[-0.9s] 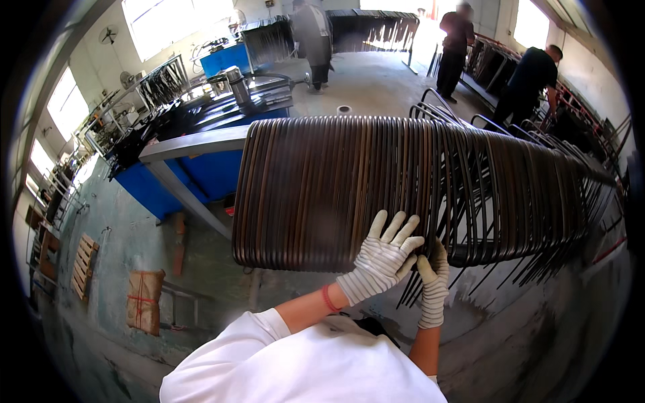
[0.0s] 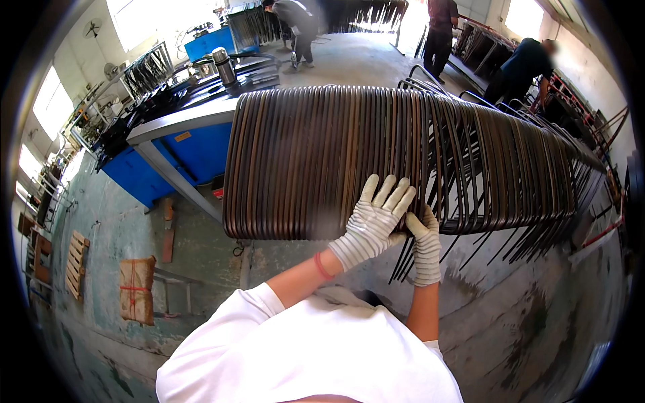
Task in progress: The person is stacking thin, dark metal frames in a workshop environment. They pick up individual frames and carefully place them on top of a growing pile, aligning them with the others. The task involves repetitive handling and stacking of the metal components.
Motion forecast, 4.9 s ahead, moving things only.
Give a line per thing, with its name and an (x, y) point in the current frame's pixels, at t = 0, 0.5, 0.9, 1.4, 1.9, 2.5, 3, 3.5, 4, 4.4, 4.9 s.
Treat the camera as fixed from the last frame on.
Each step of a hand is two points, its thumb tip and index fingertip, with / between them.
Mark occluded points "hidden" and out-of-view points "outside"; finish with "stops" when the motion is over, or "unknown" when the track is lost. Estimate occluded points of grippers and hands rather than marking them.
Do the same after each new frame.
small bunch of dark bent metal frames: (417, 156) (426, 160) (430, 160) (427, 160) (422, 170) (427, 172) (422, 171) (428, 182) stops
left hand: (400, 237)/(410, 188) (398, 239)/(410, 186) (398, 237)/(406, 184) (396, 231)/(400, 182) (393, 233)/(398, 186) (395, 230)/(402, 189) (383, 224)/(398, 192) (376, 233)/(400, 206) (387, 249)/(415, 215) (388, 251)/(414, 217) (384, 249)/(410, 215)
right hand: (408, 215)/(412, 199) (418, 206)/(419, 200) (424, 203)/(424, 200) (418, 211)/(430, 196) (404, 223)/(441, 194) (413, 222)/(443, 197) (398, 229)/(408, 217) (436, 242)/(440, 229) (421, 249)/(435, 222) (414, 247)/(428, 223) (419, 246)/(429, 228)

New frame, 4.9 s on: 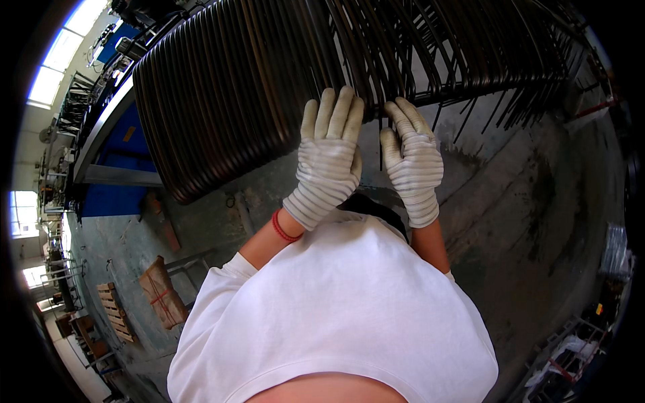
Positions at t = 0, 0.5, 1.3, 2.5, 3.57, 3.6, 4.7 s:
small bunch of dark bent metal frames: (365, 50) (359, 51) (354, 51) (337, 60) (337, 53) (338, 52) hidden
left hand: (346, 147)/(359, 97) (343, 145)/(342, 91) (341, 150)/(354, 104) (333, 165)/(338, 118) (337, 162)/(338, 112) (338, 161)/(338, 110) (218, 207)/(201, 194)
right hand: (388, 131)/(393, 106) (422, 120)/(420, 102) (392, 122)/(387, 111) (370, 135)/(367, 117) (354, 119)/(362, 80) (353, 118)/(362, 79) (309, 150)/(292, 139)

